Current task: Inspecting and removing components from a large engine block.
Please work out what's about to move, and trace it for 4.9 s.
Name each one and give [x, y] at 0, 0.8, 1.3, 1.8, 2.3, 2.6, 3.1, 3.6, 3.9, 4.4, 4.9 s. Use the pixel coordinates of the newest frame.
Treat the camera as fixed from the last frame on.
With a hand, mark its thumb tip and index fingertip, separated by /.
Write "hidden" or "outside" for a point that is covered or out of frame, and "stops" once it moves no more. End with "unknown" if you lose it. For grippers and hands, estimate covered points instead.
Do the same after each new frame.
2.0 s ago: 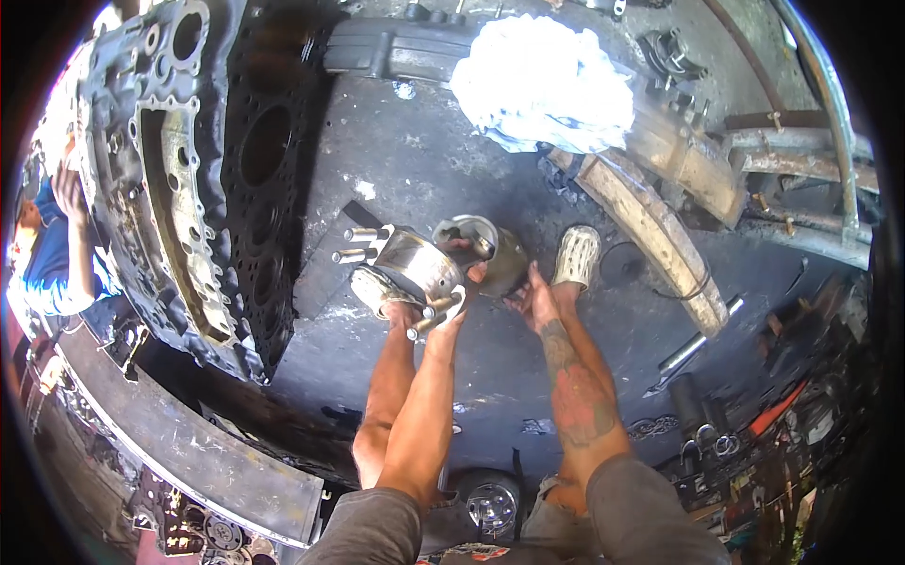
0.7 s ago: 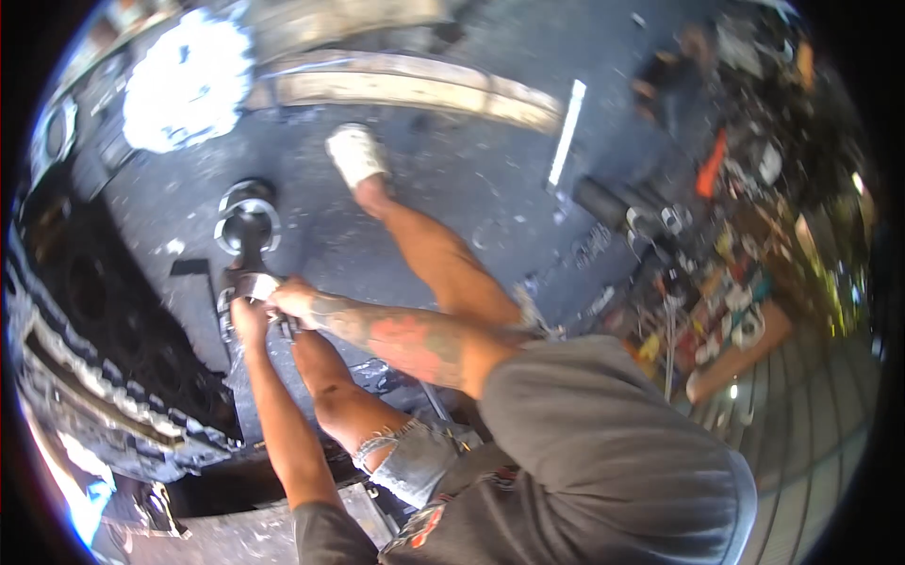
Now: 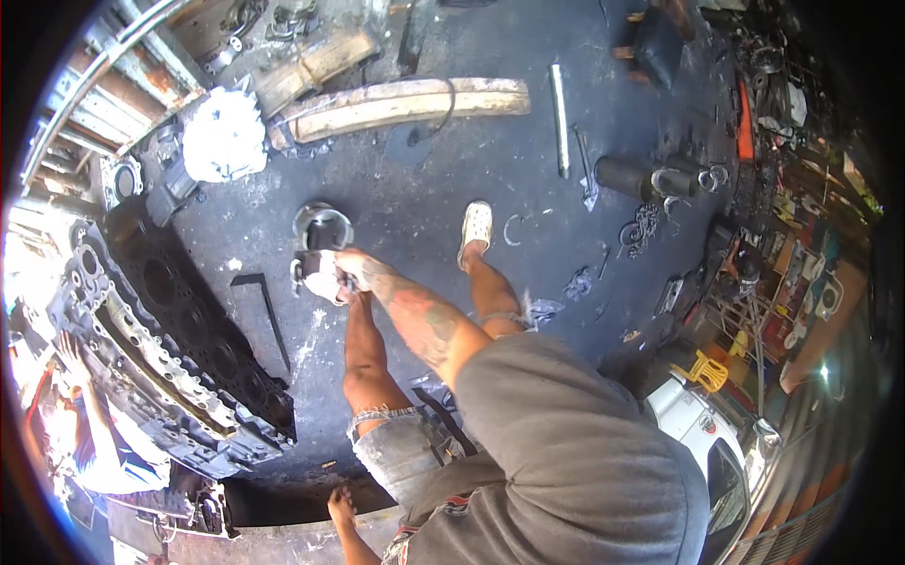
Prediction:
piston with connecting rod: [321, 249] [619, 185] [621, 188] [601, 199] [581, 209] [581, 209] hidden hidden hidden hidden hidden
left hand: [344, 491]/[347, 488] [349, 491]/[347, 484] [354, 489]/[350, 484] [359, 503]/[357, 497] [369, 495]/[365, 494] [388, 443]/[384, 440] [297, 424]/[291, 423] [208, 401]/[202, 412] [198, 401]/[198, 414] [200, 397]/[200, 407] [200, 396]/[201, 404]
right hand: [331, 264]/[328, 267] [583, 213]/[579, 213] [588, 224]/[585, 226] [589, 247]/[591, 247] [618, 242]/[621, 241] [602, 182]/[600, 175] [290, 272]/[285, 256] [223, 273]/[222, 261] [192, 284]/[189, 270] [204, 303]/[210, 299] [191, 332]/[191, 327]

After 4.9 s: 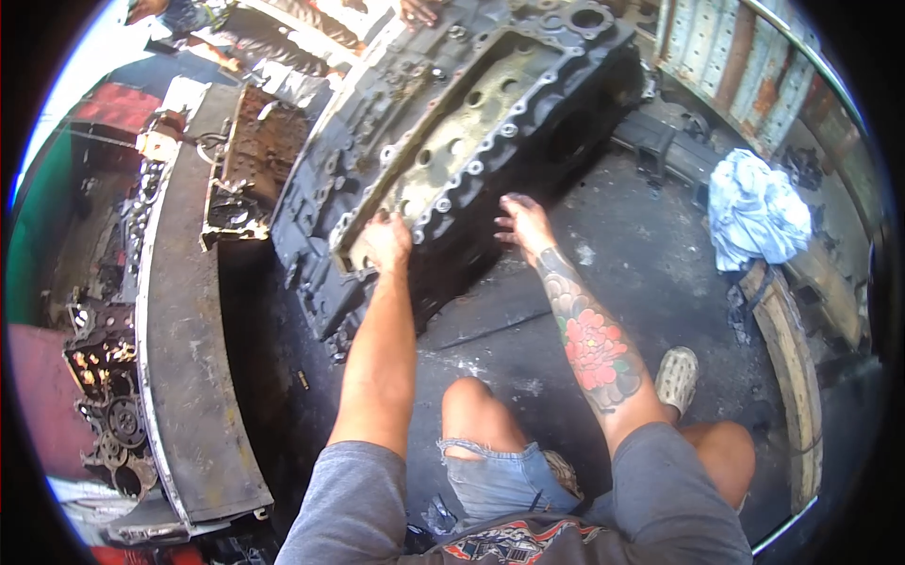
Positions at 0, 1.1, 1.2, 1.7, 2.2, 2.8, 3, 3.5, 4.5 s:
left hand: [395, 215]/[380, 216] [437, 172]/[416, 190] [403, 262]/[388, 277] [382, 285]/[373, 297] [359, 298]/[350, 309] [390, 211]/[384, 218] [401, 212]/[390, 215] [397, 214]/[382, 212] [395, 216]/[380, 215]
right hand: [502, 199]/[502, 199] [516, 124]/[529, 148] [505, 144]/[519, 162] [503, 134]/[524, 166] [500, 134]/[517, 166] [479, 151]/[504, 174] [499, 165]/[518, 180] [490, 182]/[502, 188] [493, 203]/[502, 194]

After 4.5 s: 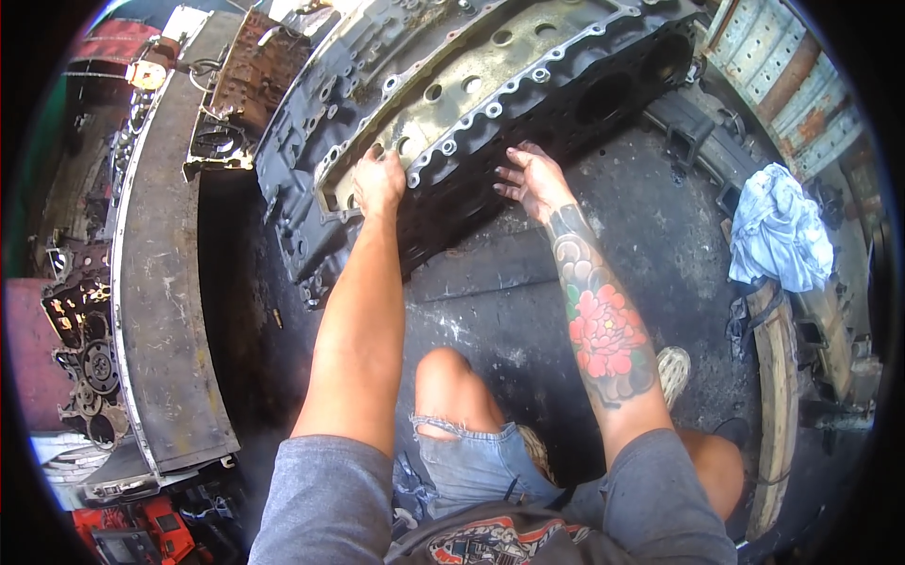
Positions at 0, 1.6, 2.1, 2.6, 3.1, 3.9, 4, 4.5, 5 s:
left hand: [391, 152]/[374, 150] [394, 154]/[380, 153] [395, 156]/[382, 154] [396, 157]/[386, 154] [395, 156]/[388, 155] [395, 153]/[386, 152] [394, 154]/[383, 153] [399, 156]/[395, 157] [394, 155]/[385, 156]
right hand: [507, 152]/[516, 145] [504, 161]/[516, 147] [504, 163]/[517, 148] [504, 163]/[517, 148] [524, 146]/[521, 143] [477, 196]/[470, 199] [468, 194]/[462, 195] [476, 190]/[468, 192] [495, 190]/[496, 189]

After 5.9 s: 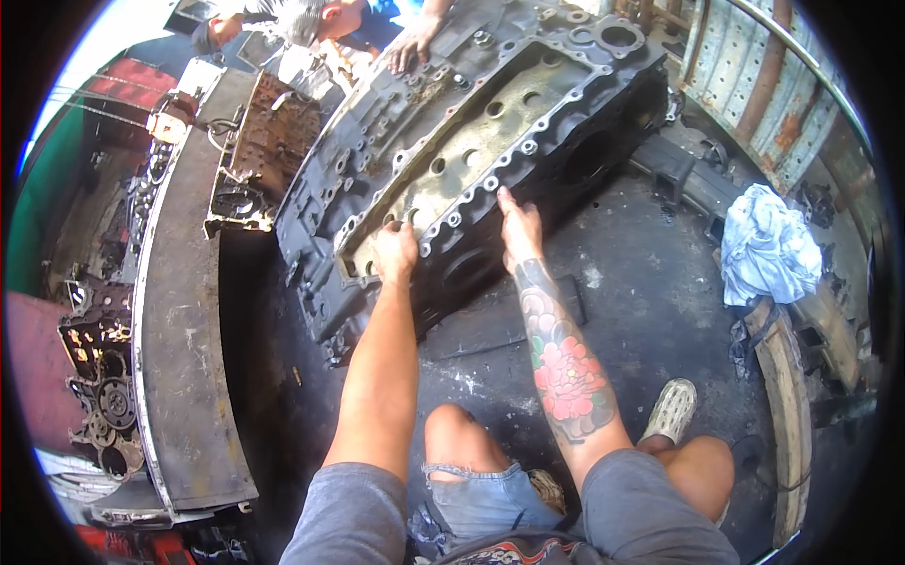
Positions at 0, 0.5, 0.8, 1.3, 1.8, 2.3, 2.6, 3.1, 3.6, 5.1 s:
right hand: [497, 189]/[520, 205] [489, 189]/[523, 208] [488, 189]/[526, 208] [493, 181]/[514, 208] [492, 182]/[513, 206] [490, 182]/[514, 205] [511, 234]/[508, 244] [483, 254]/[473, 261] [479, 253]/[472, 259] [490, 240]/[476, 256]

